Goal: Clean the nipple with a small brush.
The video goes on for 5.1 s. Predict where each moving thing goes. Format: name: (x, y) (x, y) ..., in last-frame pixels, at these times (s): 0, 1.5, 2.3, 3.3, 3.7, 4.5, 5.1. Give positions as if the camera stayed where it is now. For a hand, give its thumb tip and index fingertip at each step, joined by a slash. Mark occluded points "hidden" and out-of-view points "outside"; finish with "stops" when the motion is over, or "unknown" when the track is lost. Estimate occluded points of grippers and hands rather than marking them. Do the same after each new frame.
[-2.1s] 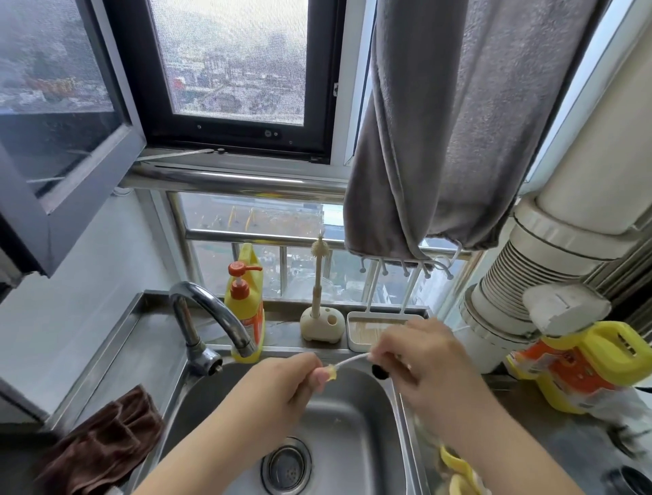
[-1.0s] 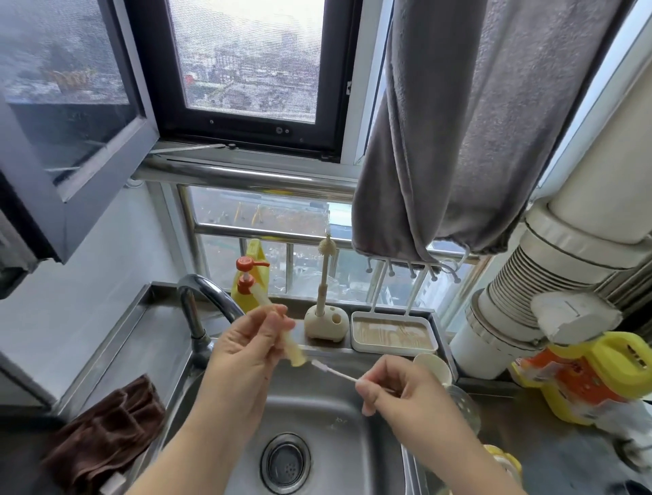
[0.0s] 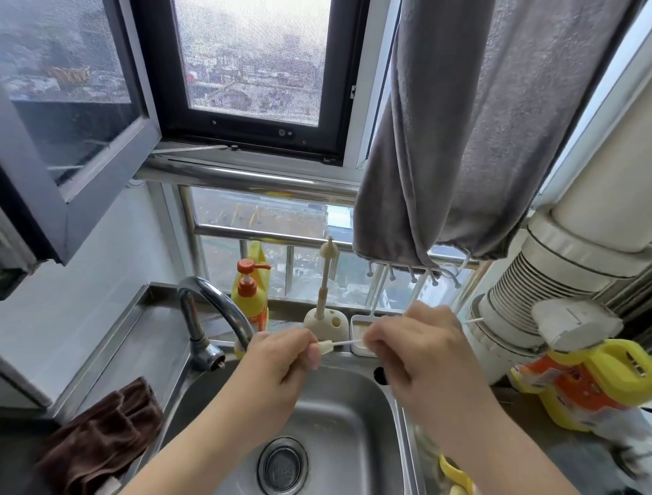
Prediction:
translucent yellowish silicone straw nipple: (322, 348) (333, 363) (343, 383) (348, 391) (310, 385) (259, 386) (290, 382)
thin white cleaning brush: (357, 341) (354, 362) (369, 377) (363, 391) (343, 385) (290, 377) (308, 384)
left hand: (300, 353)/(319, 363) (332, 371)/(331, 374) (334, 392)/(335, 394) (341, 391)/(347, 396) (302, 393)/(297, 395) (245, 389)/(254, 388) (280, 378)/(283, 383)
right hand: (384, 342)/(377, 350) (379, 356)/(374, 366) (386, 380)/(382, 388) (392, 402)/(384, 403) (352, 383)/(353, 387) (315, 371)/(307, 379) (338, 384)/(328, 388)

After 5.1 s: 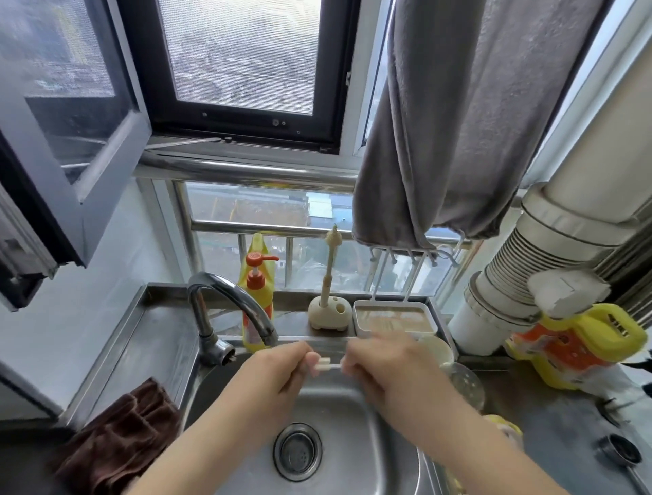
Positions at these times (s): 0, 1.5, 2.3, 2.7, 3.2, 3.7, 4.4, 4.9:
translucent yellowish silicone straw nipple: (322, 364) (372, 365) (402, 373) (396, 373) (389, 371) (357, 390) (372, 400) (337, 379)
thin white cleaning brush: (337, 365) (399, 354) (433, 365) (428, 361) (433, 374) (422, 405) (387, 375) (398, 381)
left hand: (314, 361)/(314, 366) (367, 358)/(360, 379) (402, 366)/(404, 386) (400, 373)/(393, 387) (388, 375)/(382, 383) (352, 360)/(363, 362) (367, 407)/(367, 405) (341, 386)/(352, 378)
right hand: (365, 363)/(357, 367) (416, 371)/(416, 369) (450, 367)/(458, 375) (448, 367)/(449, 377) (446, 379)/(454, 388) (443, 422)/(439, 432) (376, 384)/(377, 399) (409, 375)/(414, 377)

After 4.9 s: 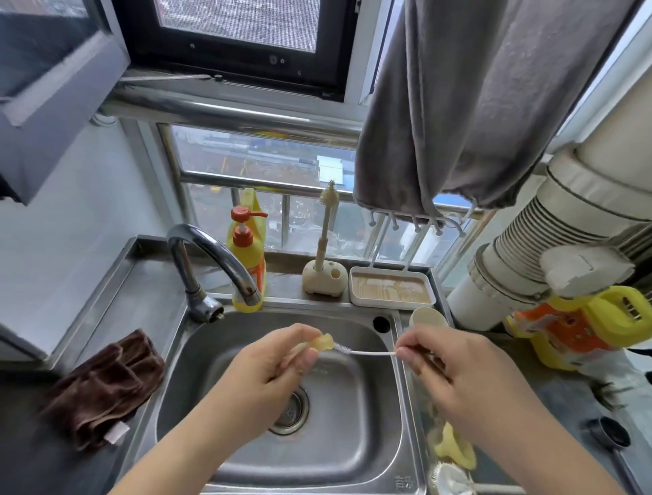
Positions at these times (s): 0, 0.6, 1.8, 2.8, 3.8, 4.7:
translucent yellowish silicone straw nipple: (314, 346) (336, 358) (349, 372) (338, 365) (337, 359) (321, 351)
thin white cleaning brush: (381, 353) (373, 347) (369, 351) (369, 339) (360, 332) (334, 343)
left hand: (318, 354)/(331, 346) (332, 365)/(344, 355) (349, 371)/(334, 382) (340, 368)/(320, 377) (339, 362)/(319, 367) (318, 353)/(318, 357)
right hand: (393, 348)/(399, 350) (395, 329)/(396, 343) (373, 329)/(382, 340) (379, 322)/(396, 342) (374, 316)/(381, 335) (341, 330)/(345, 340)

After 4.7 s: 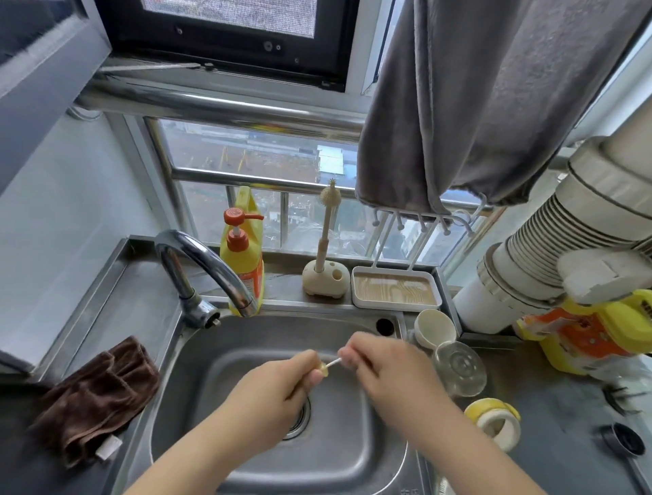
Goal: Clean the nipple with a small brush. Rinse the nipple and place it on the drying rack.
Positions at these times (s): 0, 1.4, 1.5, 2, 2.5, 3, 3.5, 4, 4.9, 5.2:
translucent yellowish silicone straw nipple: (322, 369) (277, 417) (277, 425) (277, 446) (278, 448) (291, 450) (292, 460) (287, 453) (274, 397) (272, 404)
thin white cleaning brush: (336, 361) (305, 380) (305, 387) (306, 406) (308, 408) (323, 410) (325, 418) (319, 411) (300, 360) (298, 366)
left hand: (319, 372)/(318, 375) (217, 321)/(220, 306) (222, 318)/(229, 309) (220, 317)/(221, 310) stops
right hand: (344, 349)/(348, 356) (294, 391)/(299, 408) (295, 399)/(300, 414) (295, 420)/(300, 434) (295, 422)/(301, 436) (309, 427)/(314, 444) (310, 439)/(315, 453) (304, 433)/(310, 447) (292, 369)/(295, 387) (290, 376)/(293, 393)

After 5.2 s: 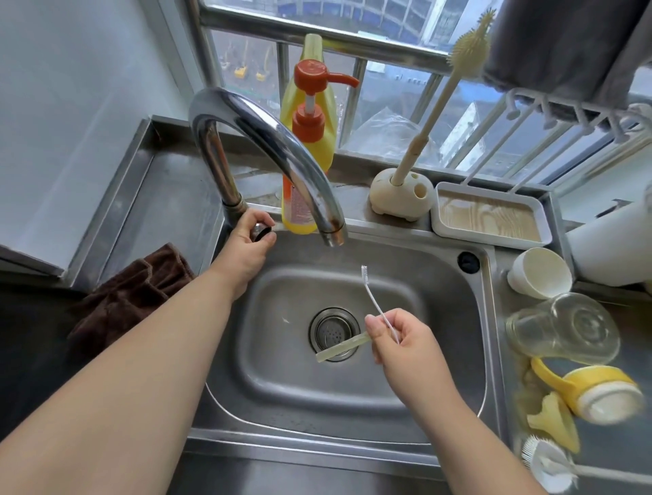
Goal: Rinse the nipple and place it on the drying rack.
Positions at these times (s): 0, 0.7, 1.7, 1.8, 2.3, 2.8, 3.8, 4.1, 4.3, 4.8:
translucent yellowish silicone straw nipple: (344, 347) (317, 329) (329, 332) (328, 328) (328, 277) (332, 278) (336, 276) (335, 286) stops
thin white cleaning brush: (378, 305) (342, 288) (353, 296) (354, 294) (364, 271) (375, 284) (359, 268) (360, 276) (354, 278) (357, 271)
left hand: (275, 233)/(276, 226) (275, 232)/(275, 225) (271, 257)/(260, 221) (296, 287)/(298, 271) (335, 280)/(346, 281) (336, 286)/(348, 281) (340, 279)/(336, 289) (337, 281)/(339, 299) (341, 272)/(343, 295) (337, 275)/(353, 294)
right hand: (366, 317)/(370, 337) (336, 299)/(340, 317) (347, 300)/(351, 318) (346, 299)/(350, 314) (373, 279)/(373, 292) (392, 286)/(386, 293) (377, 260)/(368, 256) (362, 265)/(375, 281) (370, 290)/(375, 288) (382, 293)/(383, 286)

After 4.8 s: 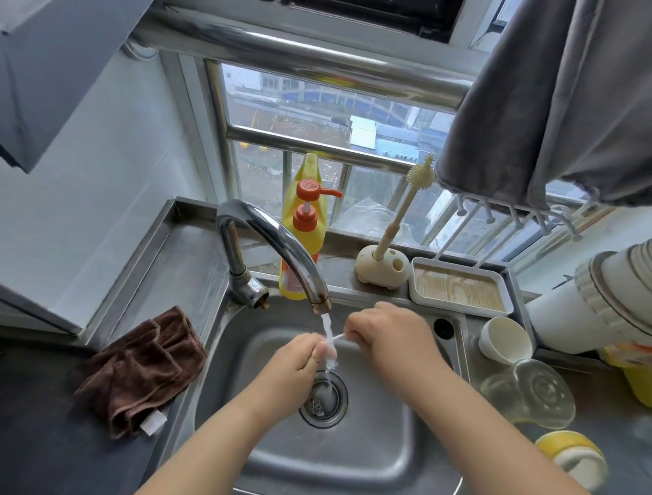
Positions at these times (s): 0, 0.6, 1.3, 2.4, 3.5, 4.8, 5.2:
translucent yellowish silicone straw nipple: (325, 348) (318, 345) (337, 345) (303, 364) (311, 333) (323, 346) (317, 345)
thin white cleaning brush: (341, 336) (355, 343) (357, 336) (318, 357) (370, 349) (338, 341) (329, 340)
left hand: (325, 339)/(338, 356) (324, 350)/(323, 327) (339, 341)/(349, 350) (300, 368)/(299, 373) (307, 327)/(289, 317) (324, 344)/(319, 360) (313, 348)/(318, 355)
right hand: (362, 355)/(362, 350) (394, 363)/(382, 359) (376, 360)/(374, 353) (324, 350)/(325, 355) (381, 349)/(386, 363) (337, 330)/(342, 337) (333, 331)/(341, 343)

